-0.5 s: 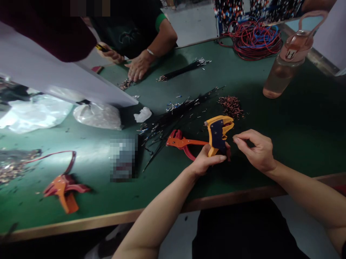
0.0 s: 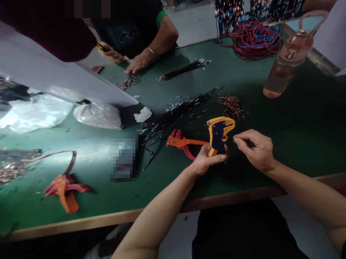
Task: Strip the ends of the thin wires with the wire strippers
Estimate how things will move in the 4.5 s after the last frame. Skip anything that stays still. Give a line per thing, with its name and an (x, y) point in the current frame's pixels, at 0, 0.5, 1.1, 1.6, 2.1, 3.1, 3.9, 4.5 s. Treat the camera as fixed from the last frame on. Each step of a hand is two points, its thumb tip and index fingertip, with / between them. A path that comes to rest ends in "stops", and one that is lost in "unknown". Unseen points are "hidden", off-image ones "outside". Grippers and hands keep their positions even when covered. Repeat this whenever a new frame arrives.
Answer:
yellow and navy wire stripper: (218, 134) (209, 129) (206, 128) (217, 134) (221, 138) (222, 140) (217, 136) (208, 130)
thin black wire: (235, 137) (238, 134) (233, 135) (244, 123) (243, 125) (244, 125) (243, 124) (232, 134)
left hand: (229, 156)/(226, 152) (226, 152)/(223, 145) (221, 157)/(226, 139) (223, 166)/(232, 144) (225, 170)/(233, 149) (229, 164)/(228, 156) (225, 164)/(228, 153) (221, 160)/(228, 136)
right hand: (236, 137)/(231, 143) (239, 134)/(235, 138) (234, 135)/(232, 139) (250, 120)/(246, 124) (244, 123)/(241, 128) (243, 123)/(242, 130) (243, 122)/(241, 128) (231, 134)/(231, 140)

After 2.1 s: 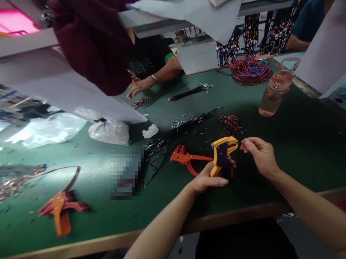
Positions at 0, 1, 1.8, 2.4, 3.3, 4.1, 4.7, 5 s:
yellow and navy wire stripper: (222, 153) (223, 155) (218, 152) (211, 146) (210, 146) (220, 150) stops
thin black wire: (241, 142) (242, 142) (242, 141) (232, 149) (234, 150) (234, 154) stops
left hand: (226, 185)/(234, 164) (230, 179)/(229, 171) (227, 179)/(229, 168) (222, 174)/(229, 152) (221, 175)/(228, 153) (229, 175)/(231, 162) (230, 175)/(231, 164) (231, 172)/(229, 165)
right hand: (242, 140)/(240, 144) (242, 140)/(241, 146) (241, 139)/(240, 144) (231, 150)/(232, 156) (233, 148)/(234, 152) (234, 153)/(234, 160) stops

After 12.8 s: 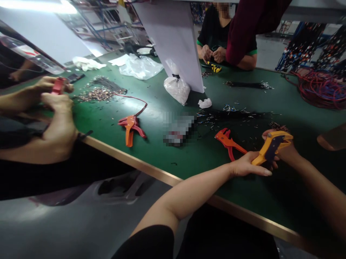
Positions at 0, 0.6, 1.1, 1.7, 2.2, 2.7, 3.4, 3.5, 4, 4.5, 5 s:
yellow and navy wire stripper: (273, 147) (259, 134) (261, 137) (260, 137) (258, 136) (262, 142) (262, 146) (261, 145) (261, 146) (262, 145) (264, 149)
thin black wire: hidden (331, 171) (300, 161) (304, 162) (314, 152) (303, 149) stops
left hand: (274, 177)/(280, 162) (268, 163)/(270, 147) (270, 168)/(274, 152) (264, 165)/(271, 153) (259, 161)/(266, 150) (260, 166)/(267, 156) (261, 168)/(265, 160) (261, 167)/(264, 160) (262, 167)/(262, 162) (266, 167)/(262, 162) (269, 171)/(262, 168)
right hand: (262, 136)/(263, 140) (311, 165)/(305, 166) (287, 158)/(278, 157) (296, 159)/(283, 156) (316, 150)/(303, 150) (305, 144)/(302, 148) stops

